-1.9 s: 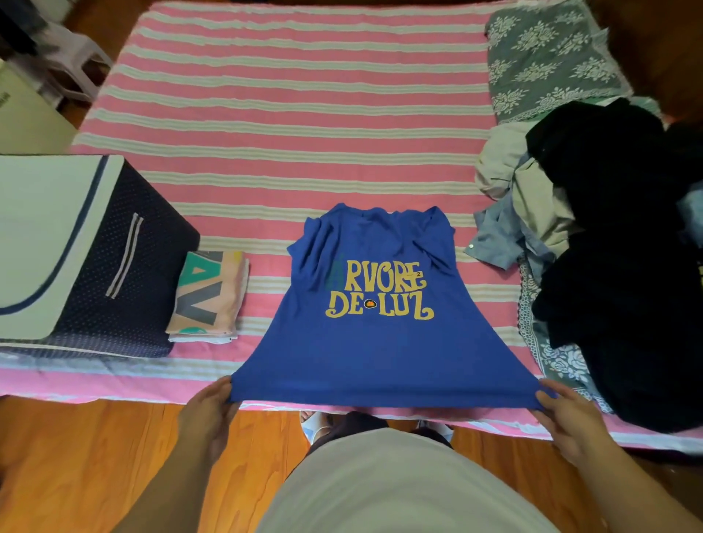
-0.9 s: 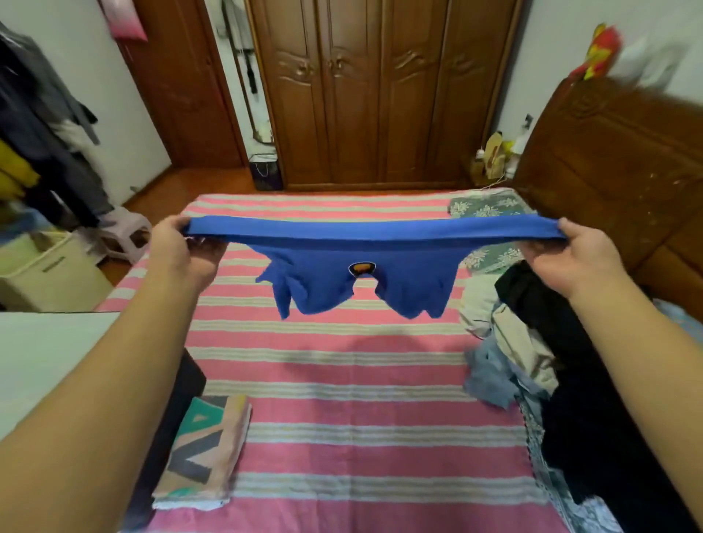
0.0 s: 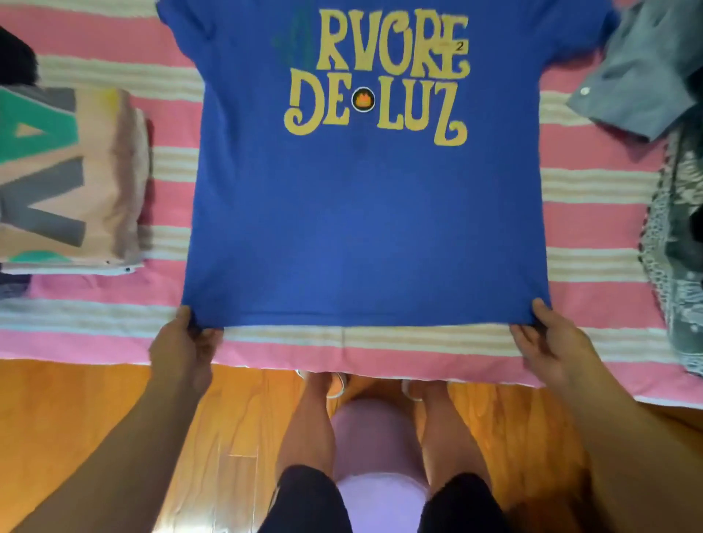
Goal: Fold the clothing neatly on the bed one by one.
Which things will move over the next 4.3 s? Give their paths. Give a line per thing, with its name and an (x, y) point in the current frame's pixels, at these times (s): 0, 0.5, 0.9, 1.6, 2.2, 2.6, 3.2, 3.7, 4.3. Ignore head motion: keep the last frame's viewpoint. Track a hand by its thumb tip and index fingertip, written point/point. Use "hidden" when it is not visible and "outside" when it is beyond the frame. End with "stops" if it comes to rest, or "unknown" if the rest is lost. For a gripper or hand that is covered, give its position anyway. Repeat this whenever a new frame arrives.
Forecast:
blue T-shirt with yellow lettering: (366, 137) (366, 136) (365, 139) (363, 181) (362, 179) (373, 167) (401, 143) (396, 158) (441, 127)
left hand: (192, 309)/(201, 304) (203, 325)/(203, 322) (190, 326)/(187, 323) (222, 299)/(217, 285) (387, 179)/(383, 135) (381, 182)/(380, 141) (500, 84)/(502, 63) (503, 51)/(500, 17) outside
right hand: (529, 305)/(523, 303) (536, 316)/(530, 314) (519, 319)/(522, 318) (570, 318)/(572, 318) (608, 31)/(596, 29) outside (561, 79)/(557, 24) (568, 56)/(584, 47) (617, 106)/(604, 70)

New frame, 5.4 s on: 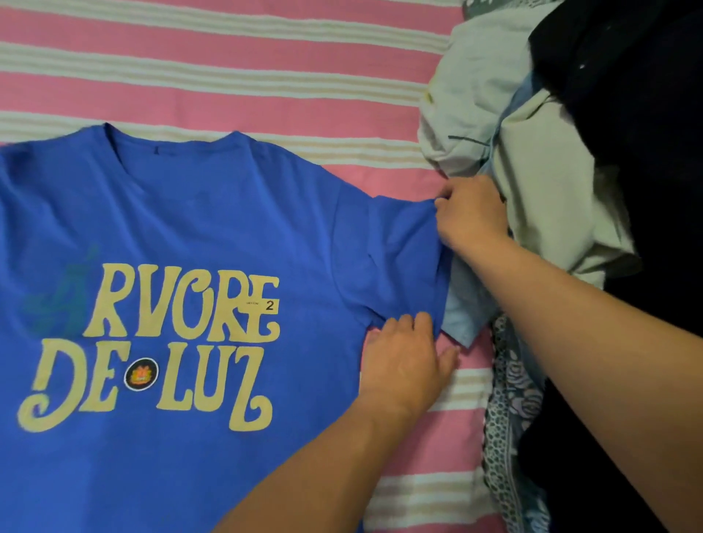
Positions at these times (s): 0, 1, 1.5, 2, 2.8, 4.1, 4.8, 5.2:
blue T-shirt with yellow lettering: (165, 396) (153, 397) (133, 402) (77, 404) outside (102, 396) (127, 394) (137, 397)
left hand: (451, 345)/(422, 338) (344, 399)/(354, 387) outside outside outside outside outside outside/(5, 313)
right hand: (445, 198)/(440, 200) (392, 260)/(393, 228) (121, 292)/(124, 253) (41, 298)/(56, 251) outside outside outside outside

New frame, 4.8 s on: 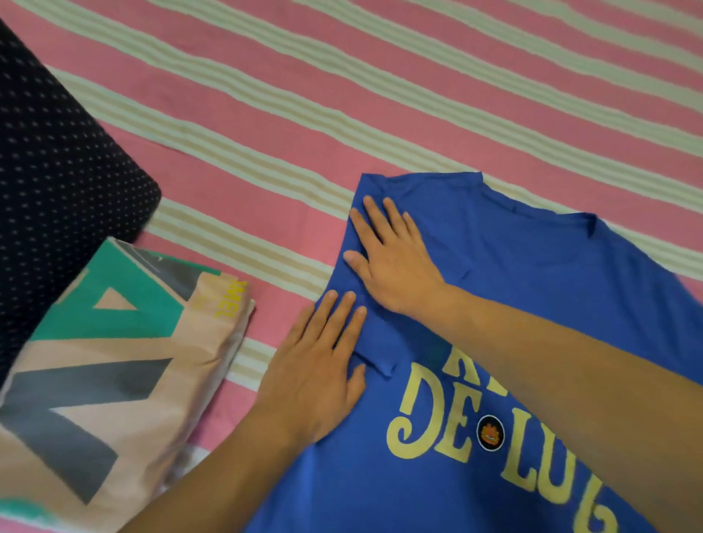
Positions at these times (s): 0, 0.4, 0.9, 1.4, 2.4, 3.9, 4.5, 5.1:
blue T-shirt with yellow lettering: (483, 451) (479, 454) (421, 421) (521, 465) (457, 443) (466, 438) (468, 431) (468, 439)
left hand: (358, 362)/(357, 308) (375, 377)/(381, 323) (622, 443)/(612, 410) outside/(699, 421) (615, 448)/(614, 452) (594, 252)/(576, 262) (594, 224)/(578, 220) (409, 245)/(378, 213)
right hand: (350, 249)/(360, 211) (402, 310)/(403, 265) outside outside (616, 292)/(627, 299) (674, 294)/(688, 288) (686, 279)/(684, 283) (686, 274)/(678, 257)

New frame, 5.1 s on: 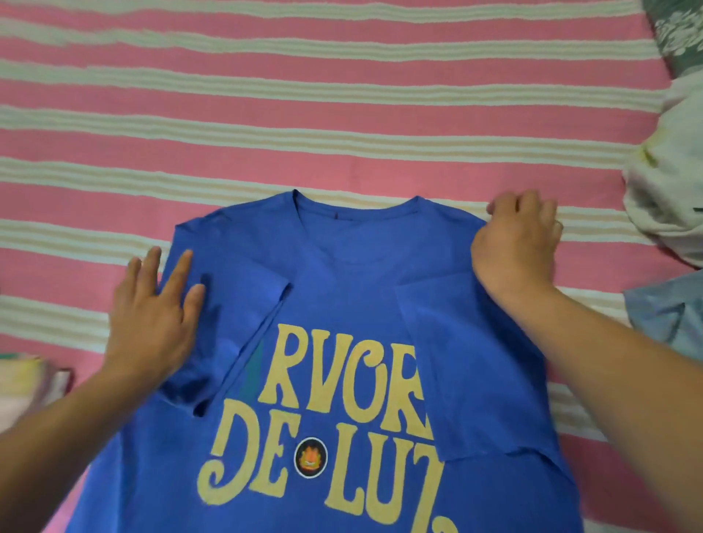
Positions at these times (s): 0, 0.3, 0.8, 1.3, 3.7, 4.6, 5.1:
blue T-shirt with yellow lettering: (313, 467) (323, 458) (323, 436) (322, 432) outside outside outside
left hand: (196, 284)/(180, 258) (184, 226)/(187, 216) (188, 230)/(187, 229) (176, 214)/(176, 216) outside outside outside
right hand: (506, 233)/(499, 217) (296, 192)/(308, 177) (281, 194)/(283, 190) (286, 183)/(289, 193) (251, 271)/(240, 262) (341, 313)/(343, 295) outside

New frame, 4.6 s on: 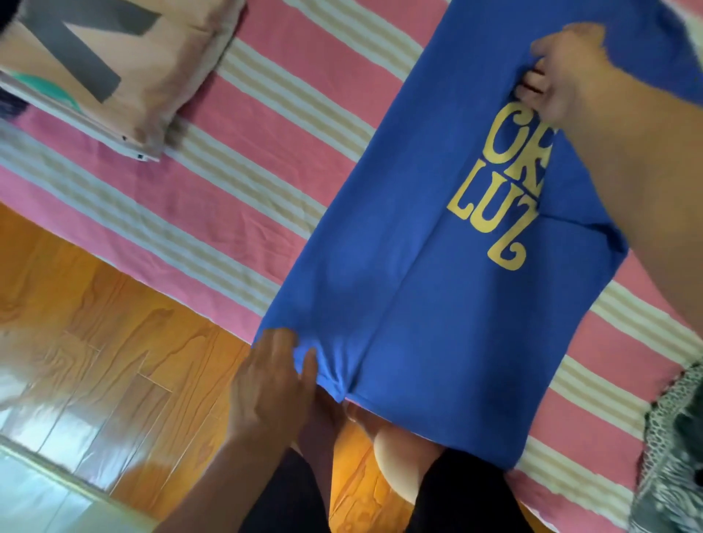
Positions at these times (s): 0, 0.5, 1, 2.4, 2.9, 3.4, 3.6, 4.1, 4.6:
blue T-shirt with yellow lettering: (467, 231) (474, 230) (481, 208) (461, 190) (463, 176) (455, 174) (454, 177) (449, 181) (460, 160)
left hand: (315, 350)/(299, 347) (256, 344)/(243, 356) (395, 244)/(377, 252) (535, 46)/(553, 47) (573, 36)/(626, 22) (497, 34)/(513, 21) (449, 143)/(456, 149) (455, 156)/(440, 164) (453, 154)/(435, 175)
right hand: (536, 59)/(544, 42) (342, 349)/(361, 353) (526, 353)/(518, 354) (324, 407)/(343, 397) (332, 404)/(350, 397) (359, 363)/(369, 377) (444, 310)/(443, 317) (529, 109)/(523, 70) outside

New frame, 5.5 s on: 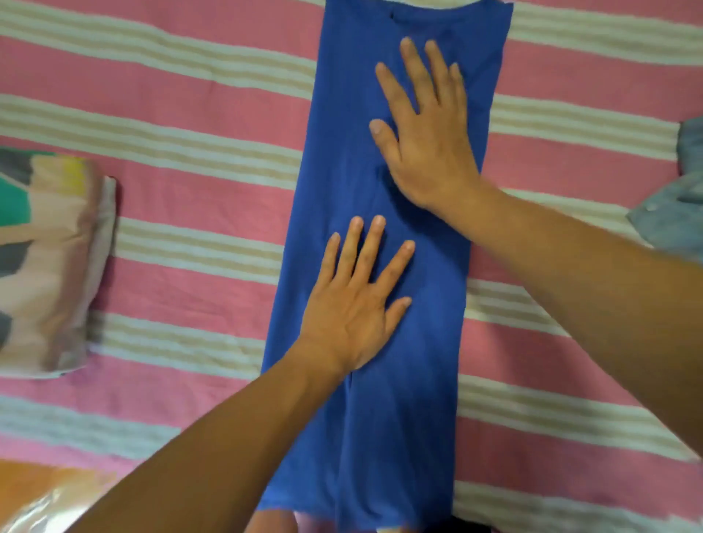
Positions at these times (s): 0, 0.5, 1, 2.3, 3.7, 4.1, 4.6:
blue T-shirt with yellow lettering: (379, 264) (377, 258) (380, 266) (385, 224) (372, 310) (373, 307) (373, 302)
left hand: (402, 297)/(397, 243) (343, 479)/(327, 504) outside (264, 364)/(266, 373) (260, 387)/(254, 398) (337, 393)/(341, 363) (357, 416)/(362, 408)
right hand: (380, 121)/(391, 73) (447, 511)/(451, 492) outside (447, 401)/(455, 397) (448, 397)/(449, 398) (409, 368)/(403, 355) (374, 362)/(363, 354)

